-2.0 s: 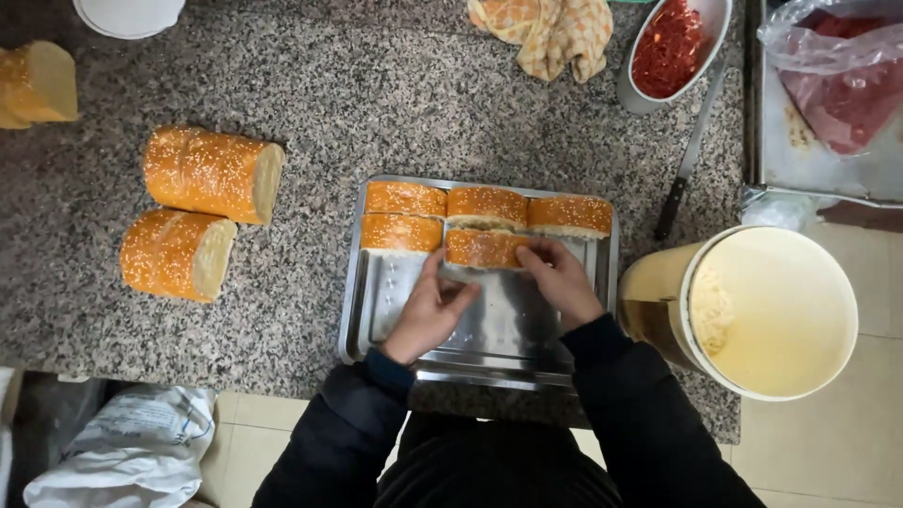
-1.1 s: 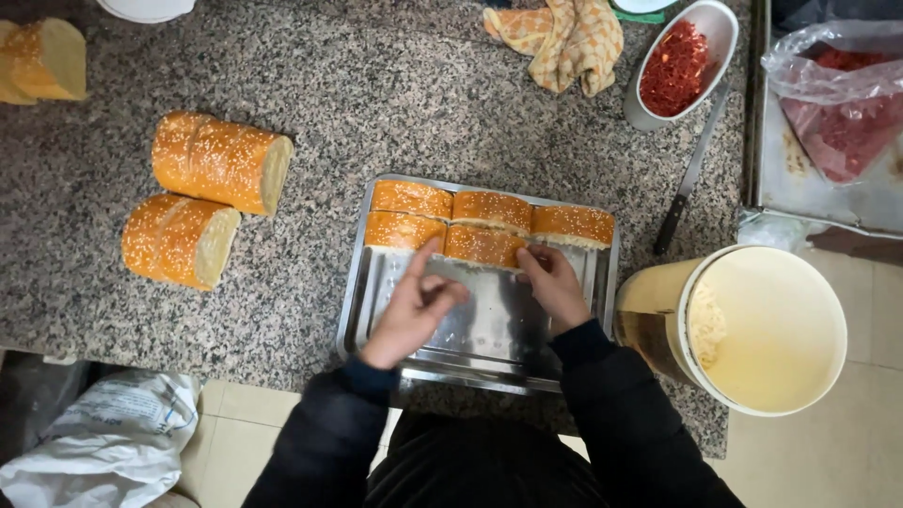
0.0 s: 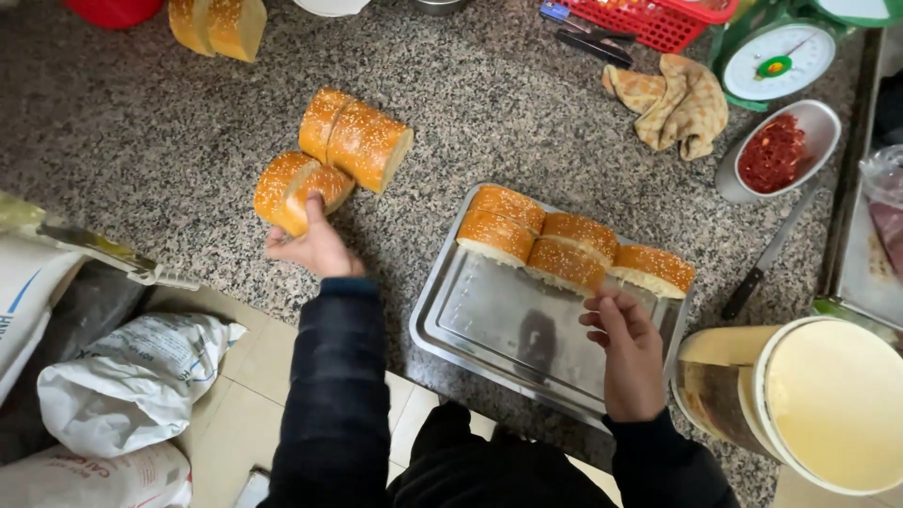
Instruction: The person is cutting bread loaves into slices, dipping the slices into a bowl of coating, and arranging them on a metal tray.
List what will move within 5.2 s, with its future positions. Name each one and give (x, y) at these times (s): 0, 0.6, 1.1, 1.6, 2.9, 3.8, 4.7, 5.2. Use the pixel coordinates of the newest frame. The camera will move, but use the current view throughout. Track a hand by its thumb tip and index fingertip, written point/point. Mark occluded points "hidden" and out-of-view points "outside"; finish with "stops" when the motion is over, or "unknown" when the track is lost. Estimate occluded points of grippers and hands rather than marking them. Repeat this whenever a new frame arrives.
sesame bread slice: (319, 195) (674, 364) outside (754, 383) (838, 391) (818, 392) (831, 369) outside
left hand: (316, 194)/(281, 222) (659, 370)/(638, 304) (896, 484)/outside (716, 406)/(778, 373) (811, 415)/(859, 340) (797, 419)/(836, 336) (816, 411)/(830, 295) outside
right hand: (608, 301)/(597, 298) (689, 439)/(745, 342) outside outside outside outside (886, 470)/outside outside

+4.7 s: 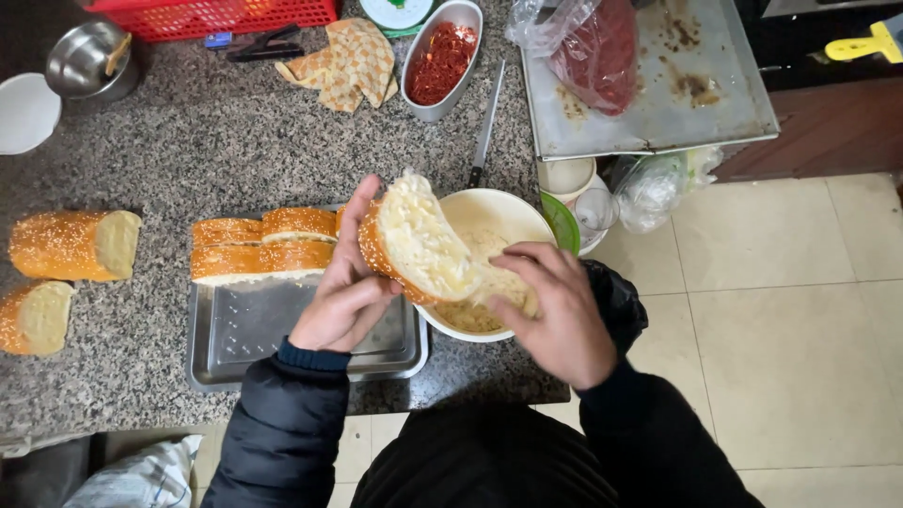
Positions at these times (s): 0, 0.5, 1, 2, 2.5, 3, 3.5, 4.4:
sesame bread slice: (416, 244) (525, 254) (499, 251) (504, 262) (499, 266) (440, 261) (431, 261) (433, 263)
left hand: (393, 289)/(371, 187) (486, 326)/(468, 229) (481, 292)/(519, 220) (478, 292)/(520, 244) (482, 304)/(513, 252) (403, 301)/(409, 204) (399, 301)/(402, 205) (399, 299)/(397, 205)
right hand: (489, 303)/(494, 265) (577, 248)/(566, 208) (608, 223)/(613, 202) (616, 231)/(604, 230) (615, 237)/(603, 234) (495, 256)/(491, 231) (488, 282)/(483, 277) (495, 293)/(491, 292)

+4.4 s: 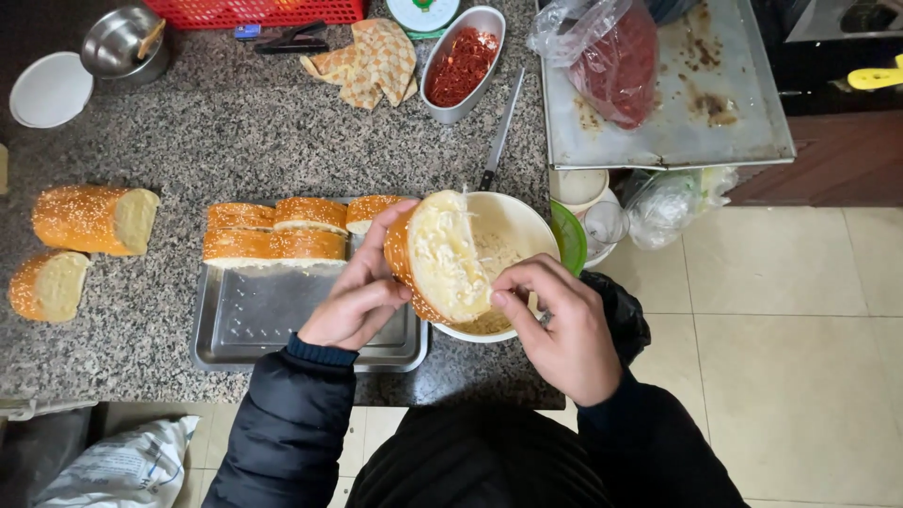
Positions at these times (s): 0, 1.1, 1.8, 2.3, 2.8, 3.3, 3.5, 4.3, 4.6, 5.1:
sesame bread slice: (439, 258) (333, 286) (378, 244) stops
sesame bread slice: (49, 286) (49, 286) (49, 286) (49, 286) (49, 286) (49, 278) (29, 272) (305, 282) (345, 275) (312, 274)
cream plastic tub of coating: (495, 267) (495, 267) (495, 267) (495, 267) (495, 267) (495, 267) (495, 267) (495, 267) (495, 267) (601, 231)
left hand: (403, 291)/(408, 199) (331, 313)/(294, 287) (365, 286)/(350, 254) (359, 298)/(339, 247) (102, 329)/(98, 326) (15, 281)/(73, 312) (18, 269)/(10, 305) (272, 313)/(258, 248) (343, 313)/(274, 234) (322, 297)/(239, 231)
right hand: (498, 292)/(494, 290) (438, 323)/(435, 314) (395, 253)/(419, 251) (386, 251)/(417, 242) (350, 272)/(355, 272) (217, 280)/(220, 266) (213, 278)/(216, 263) (335, 333)/(369, 246) (573, 250)/(602, 236) (646, 244)/(651, 243)

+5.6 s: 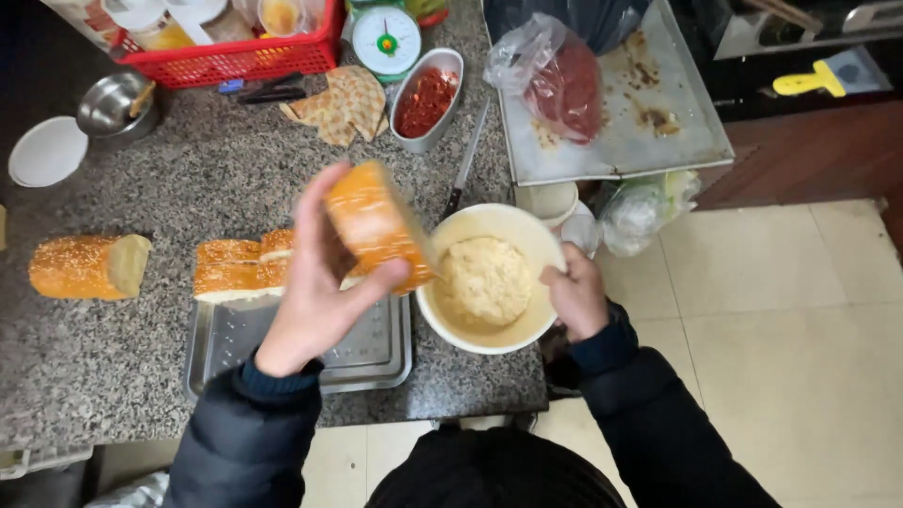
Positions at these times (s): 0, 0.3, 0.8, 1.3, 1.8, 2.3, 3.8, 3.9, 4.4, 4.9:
sesame bread slice: (378, 229) (499, 264) (494, 259) (493, 257) (449, 250) (424, 258) (448, 251) (472, 254) (516, 284) (499, 269)
left hand: (404, 268)/(349, 170) (488, 308)/(514, 242) (486, 297)/(502, 234) (480, 298)/(501, 239) (428, 282)/(441, 197) (401, 293)/(402, 206) (429, 292)/(408, 209) (444, 301)/(427, 225) (510, 345)/(547, 218) (479, 311)/(518, 249)
right hand: (544, 275)/(542, 265) (540, 252)/(541, 282) (590, 267)/(575, 284) (591, 263)/(581, 275) (555, 253)/(555, 245) (468, 292)/(463, 289) (453, 311)/(493, 247) (486, 293)/(511, 245) (531, 268)/(522, 234) (599, 236)/(594, 217)

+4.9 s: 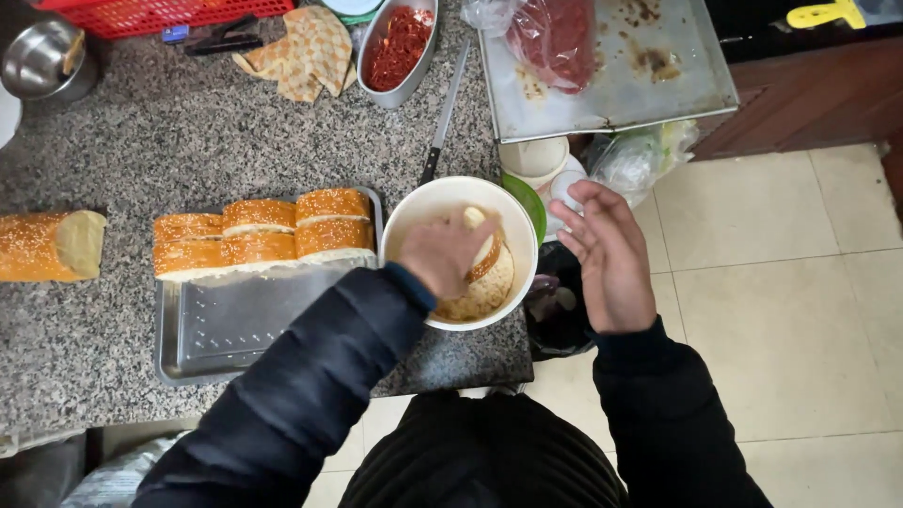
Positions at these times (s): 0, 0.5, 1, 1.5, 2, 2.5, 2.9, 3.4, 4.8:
sesame bread slice: (480, 244) (476, 243) (477, 252) (426, 239) (414, 250) (425, 253) (414, 242) (406, 236) (166, 312)
left hand: (461, 287)/(501, 219) (455, 289)/(485, 216) (458, 289)/(489, 231) (397, 276)/(398, 178) (397, 286)/(396, 190) (406, 289)/(408, 195) (402, 284)/(399, 187) (386, 274)/(377, 179) (168, 330)/(139, 306)
right hand: (587, 210)/(583, 187) (598, 207)/(585, 195) (579, 212)/(568, 199) (466, 249)/(464, 228) (506, 235)/(505, 233) (486, 249)/(484, 247) (442, 295)/(440, 290) (485, 264)/(474, 258) (222, 326)/(248, 303)

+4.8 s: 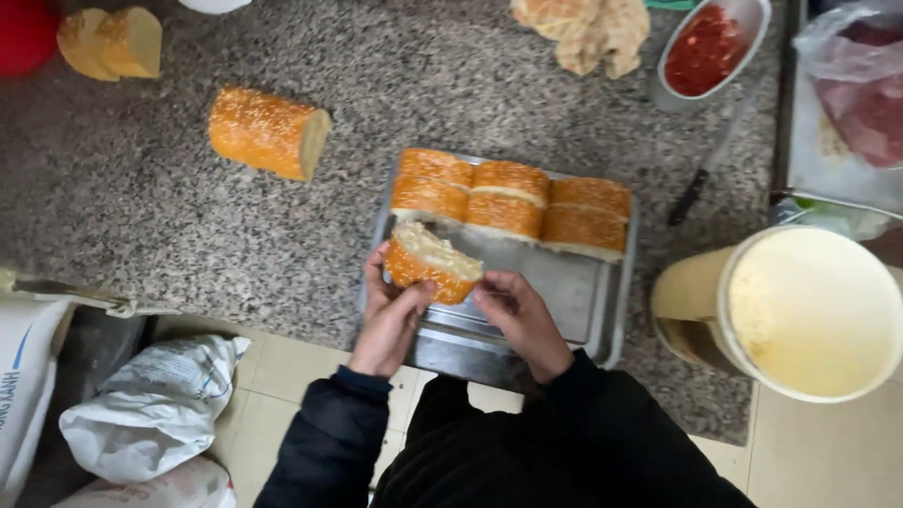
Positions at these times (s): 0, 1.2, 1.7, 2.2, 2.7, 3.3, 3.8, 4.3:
sesame bread slice: (432, 262) (420, 235) stops
sesame bread slice: (302, 143) (302, 143) (302, 143) (300, 139) (298, 140) (731, 297) (857, 329) (789, 301)
left hand: (430, 282)/(391, 243) (393, 259)/(380, 231) (322, 216)/(316, 208) (284, 135)/(296, 192) (302, 139)/(264, 158) (693, 298)/(670, 225) (803, 370)/(860, 300) (740, 346)/(789, 282)
right hand: (476, 294)/(486, 275) (458, 240)/(466, 248) (459, 244)/(467, 253) (494, 242)/(485, 245) (533, 263)/(523, 267) (715, 360)/(770, 270) outside outside

